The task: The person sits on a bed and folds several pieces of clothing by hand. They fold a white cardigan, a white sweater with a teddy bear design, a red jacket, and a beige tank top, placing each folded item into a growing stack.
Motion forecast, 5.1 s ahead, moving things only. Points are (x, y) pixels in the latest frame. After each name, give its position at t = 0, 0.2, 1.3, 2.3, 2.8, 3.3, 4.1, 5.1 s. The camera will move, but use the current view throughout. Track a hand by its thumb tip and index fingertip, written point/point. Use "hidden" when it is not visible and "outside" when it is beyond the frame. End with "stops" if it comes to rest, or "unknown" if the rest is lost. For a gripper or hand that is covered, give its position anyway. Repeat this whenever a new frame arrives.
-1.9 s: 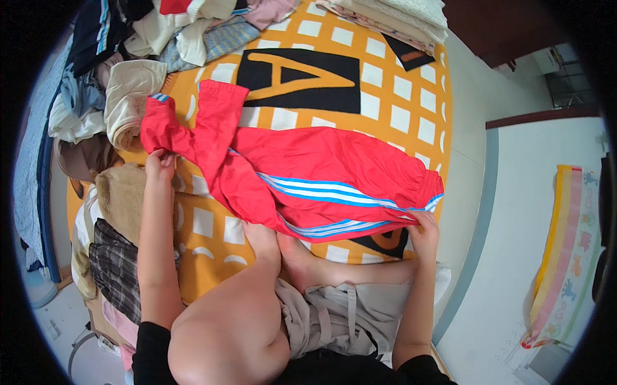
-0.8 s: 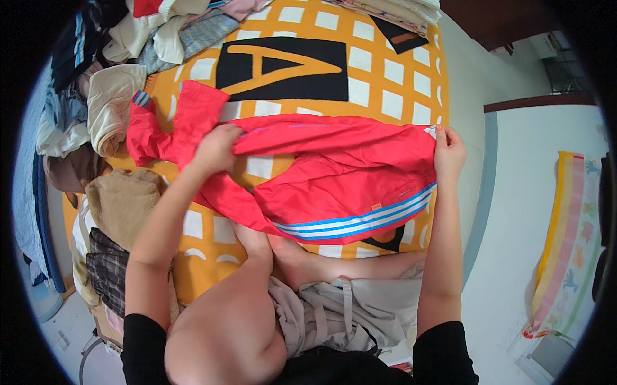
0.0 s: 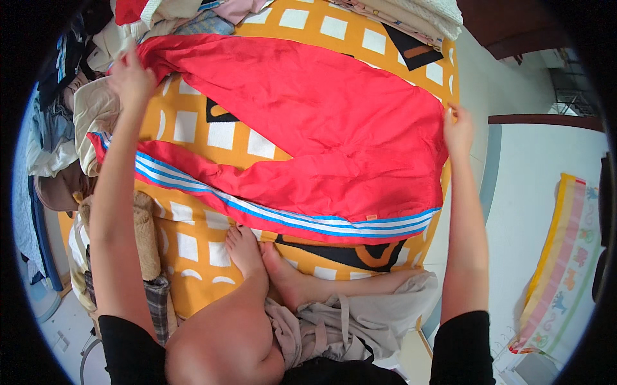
red track pants with blue and white stripes: (307, 149) (308, 148) (317, 165) (347, 180) (346, 190) (300, 171) (296, 184) (318, 154)
left hand: (147, 62)/(141, 38) (240, 126)/(245, 91) (313, 222)/(329, 209) (298, 199)/(291, 185) (217, 205)/(226, 182) (164, 156)/(155, 149) (150, 188)/(152, 182) (194, 89)/(189, 92)
right hand: (447, 110)/(450, 104) (432, 156)/(445, 146) (398, 229)/(405, 210) (462, 220)/(476, 223) (369, 211)/(373, 199) (336, 219)/(344, 204) (305, 259)/(298, 245) (337, 167)/(346, 148)

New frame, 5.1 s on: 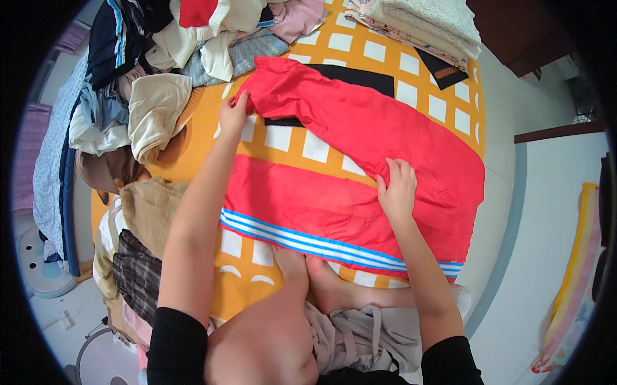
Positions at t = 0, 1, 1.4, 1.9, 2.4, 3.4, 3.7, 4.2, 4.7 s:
red track pants with blue and white stripes: (364, 164) (336, 172) (335, 174) (335, 174) (335, 174) (339, 144) (337, 140) (339, 148) (308, 171)
left hand: (250, 98)/(244, 101) (235, 100)/(226, 96) (278, 122)/(277, 100) (257, 115)/(242, 95) (227, 215)/(248, 187) (236, 94)/(233, 99) (227, 86)/(225, 93) (238, 121)/(227, 127) (185, 151)/(173, 151)
right hand: (381, 178)/(389, 160) (374, 199)/(371, 196) (352, 171)/(352, 157) (361, 146)/(376, 125) (332, 259)/(318, 236) (358, 123)/(361, 131) (362, 115)/(367, 127) (353, 116)/(363, 125) (291, 137)/(303, 137)

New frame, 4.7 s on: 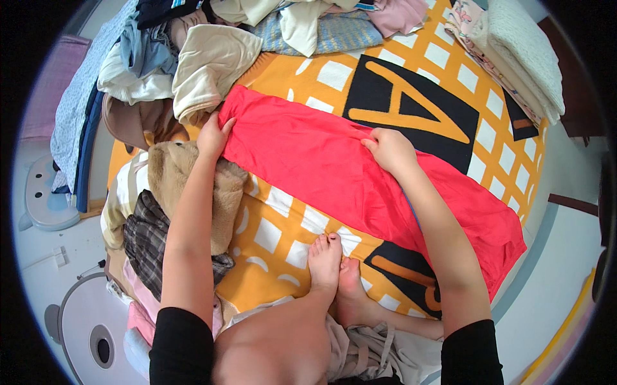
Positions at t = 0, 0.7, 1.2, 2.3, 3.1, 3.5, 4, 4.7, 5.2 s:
red track pants with blue and white stripes: (366, 178) (367, 177) (377, 183) (403, 191) (409, 190) (395, 190) (381, 174) stops
left hand: (234, 118)/(220, 114) (325, 147)/(312, 115) (362, 178)/(364, 145) (343, 164)/(349, 139) (382, 225)/(411, 213) (391, 248)/(413, 226) (387, 180)/(389, 148) (352, 158)/(352, 127) (245, 117)/(232, 100)
right hand: (364, 141)/(374, 144) (376, 128)/(381, 136) (380, 133)/(386, 137) (525, 235)/(527, 230) (524, 272)/(520, 258) (497, 274)/(506, 274) (460, 240)/(480, 227) (415, 205)/(431, 185) (361, 176)/(374, 150)

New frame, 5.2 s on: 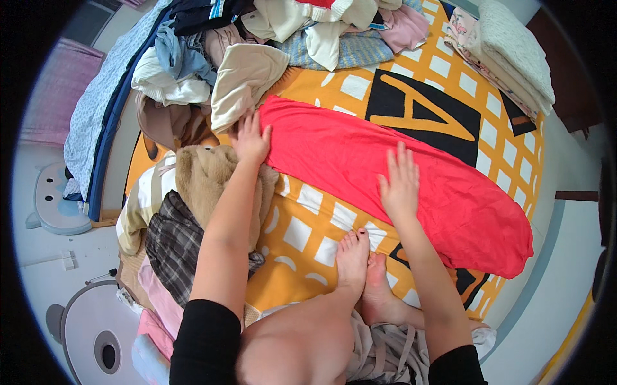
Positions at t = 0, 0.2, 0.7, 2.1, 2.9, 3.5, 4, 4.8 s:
red track pants with blue and white stripes: (395, 181) (395, 181) (391, 177) (386, 177) (388, 180) (398, 183) (422, 194) (424, 199)
left hand: (272, 126)/(259, 111) (264, 126)/(254, 118) (265, 123)/(262, 124) (248, 143)/(241, 147) (255, 141)/(257, 133) (321, 163)/(321, 110) (436, 246)/(449, 222) (354, 186)/(376, 177)
right hand: (382, 176)/(393, 151) (352, 168)/(358, 143) (334, 164)/(343, 137) (318, 173)/(322, 147) (333, 164)/(350, 141) (366, 163)/(369, 148) (452, 196)/(444, 186) (467, 200)/(461, 185)

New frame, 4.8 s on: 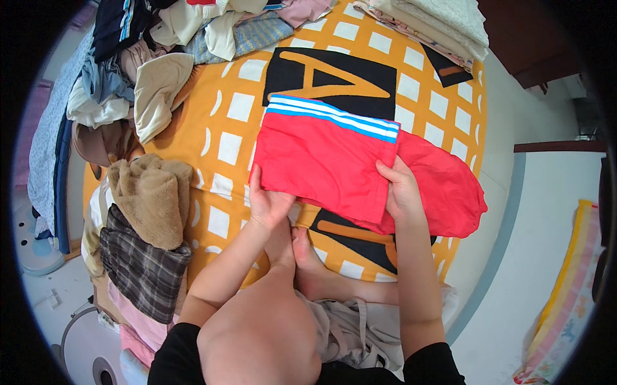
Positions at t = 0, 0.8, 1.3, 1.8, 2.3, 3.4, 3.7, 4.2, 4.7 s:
red track pants with blue and white stripes: (362, 168) (357, 169) (354, 168) (354, 167) (353, 169) (352, 167) (369, 171) (372, 174) (390, 181)
left hand: (258, 166)/(283, 153) (271, 171)/(287, 163) (270, 171)/(288, 164) (275, 173)/(293, 167) (285, 177)/(293, 170) (264, 173)/(281, 165) (283, 180)/(291, 177) (281, 179)/(286, 178) (372, 194)/(374, 182)
right hand: (379, 159)/(373, 144) (287, 96)/(310, 109) (328, 104)/(352, 112) (316, 109)/(328, 122) (284, 116)/(303, 113) (289, 102)/(298, 94) (293, 159)/(292, 131) (354, 172)/(366, 145) (434, 212)/(443, 208)

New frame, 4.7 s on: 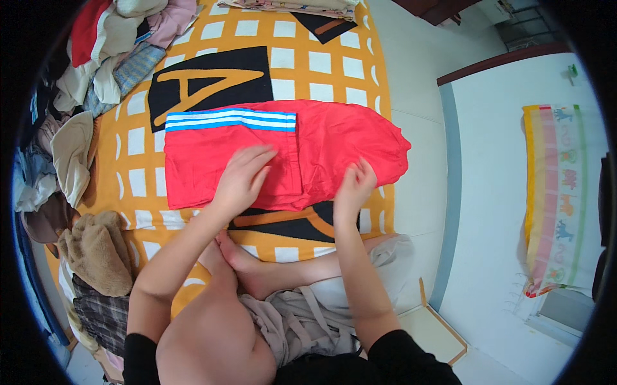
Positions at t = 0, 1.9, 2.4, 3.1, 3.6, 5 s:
red track pants with blue and white stripes: (284, 154) (284, 154) (225, 161) (117, 261) (116, 381) (136, 359)
left hand: (270, 174)/(269, 162) (183, 145)/(156, 124) (178, 153)/(189, 154) (98, 301)/(92, 276) outside (143, 354)/(131, 356)
right hand: (350, 168)/(359, 160) (272, 150)/(294, 124) (286, 132)/(289, 128) (159, 151)/(164, 134) (87, 343)/(75, 327) (170, 364)/(152, 355)

